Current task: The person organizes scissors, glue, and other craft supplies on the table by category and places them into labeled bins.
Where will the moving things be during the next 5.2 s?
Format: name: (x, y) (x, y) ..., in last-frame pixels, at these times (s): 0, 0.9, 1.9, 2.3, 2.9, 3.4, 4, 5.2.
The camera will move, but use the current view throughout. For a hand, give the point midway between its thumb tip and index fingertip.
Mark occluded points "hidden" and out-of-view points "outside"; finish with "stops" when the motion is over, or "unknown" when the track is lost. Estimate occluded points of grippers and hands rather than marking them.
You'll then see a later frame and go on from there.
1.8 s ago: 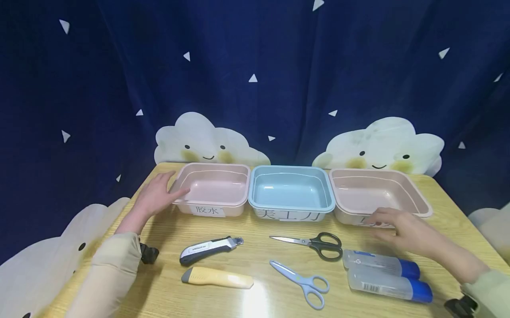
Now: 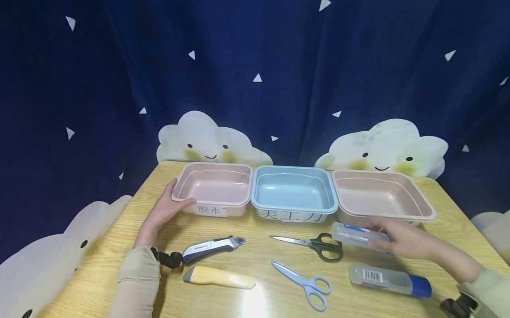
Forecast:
clear glue bottle with blue cap: (368, 238) (321, 202) (269, 186) (254, 185) (232, 183) (219, 182) (218, 193) (217, 200)
right hand: (363, 237) (320, 202) (270, 185) (255, 183) (233, 181) (219, 180) (218, 189) (228, 187)

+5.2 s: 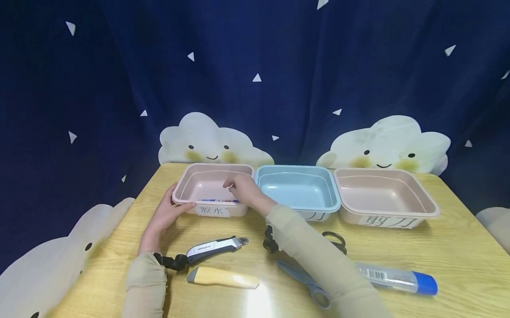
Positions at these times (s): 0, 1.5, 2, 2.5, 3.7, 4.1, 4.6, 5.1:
clear glue bottle with blue cap: (394, 279) (394, 279) (394, 279) (394, 279) (393, 280) (392, 280) (379, 270) (356, 255)
right hand: (230, 187) (307, 209) (334, 220) (353, 239) (396, 284) (395, 284) (382, 272) (358, 255)

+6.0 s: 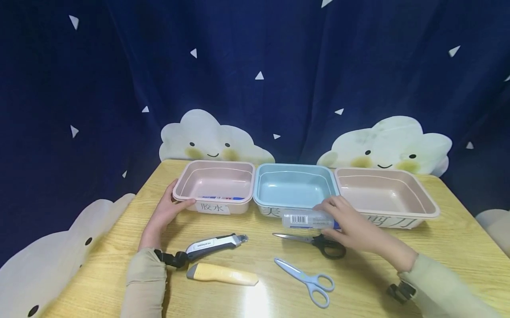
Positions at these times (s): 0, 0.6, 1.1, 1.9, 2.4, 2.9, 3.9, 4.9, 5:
clear glue bottle with blue cap: (314, 220) (291, 202) (271, 192) (241, 185) (231, 183) (226, 182) (224, 189) (228, 182) (228, 182)
right hand: (319, 220) (297, 203) (277, 192) (249, 182) (237, 179) (229, 180) (229, 186) (233, 197) (231, 202)

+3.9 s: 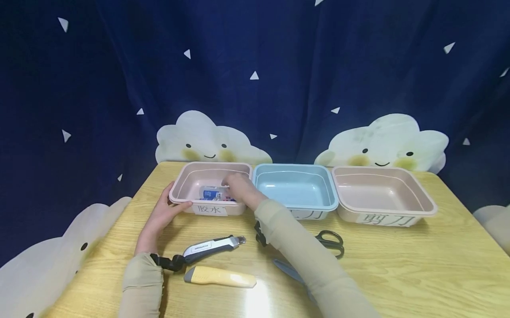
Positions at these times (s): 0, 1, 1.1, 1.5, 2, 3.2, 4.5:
black and white utility knife: (213, 247) (213, 247) (213, 247) (213, 247) (213, 247) (225, 236) (266, 194)
right hand: (226, 187) (229, 199) (228, 204) (224, 232) (217, 244) (230, 235) (272, 193)

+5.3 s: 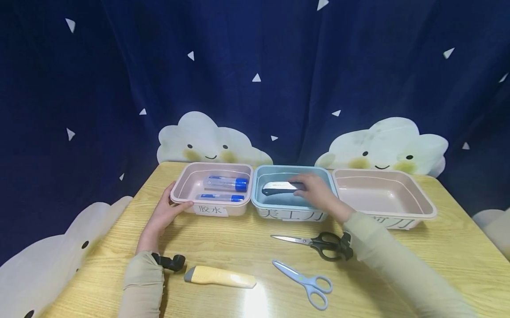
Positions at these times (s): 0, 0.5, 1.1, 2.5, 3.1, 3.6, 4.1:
right hand: (293, 186) (295, 188) (297, 192) (267, 201) (243, 239) (229, 277) (228, 279)

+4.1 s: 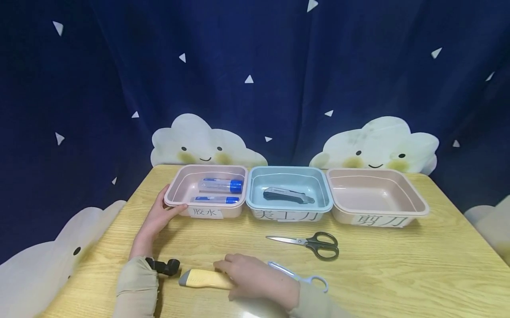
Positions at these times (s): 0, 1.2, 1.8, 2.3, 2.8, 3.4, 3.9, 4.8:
yellow utility knife: (214, 279) (233, 246) (266, 208) (279, 189) (282, 192) (282, 197) (283, 203) (283, 203)
right hand: (223, 282) (249, 243) (282, 209) (295, 190) (295, 192) (293, 198) (294, 196) (319, 207)

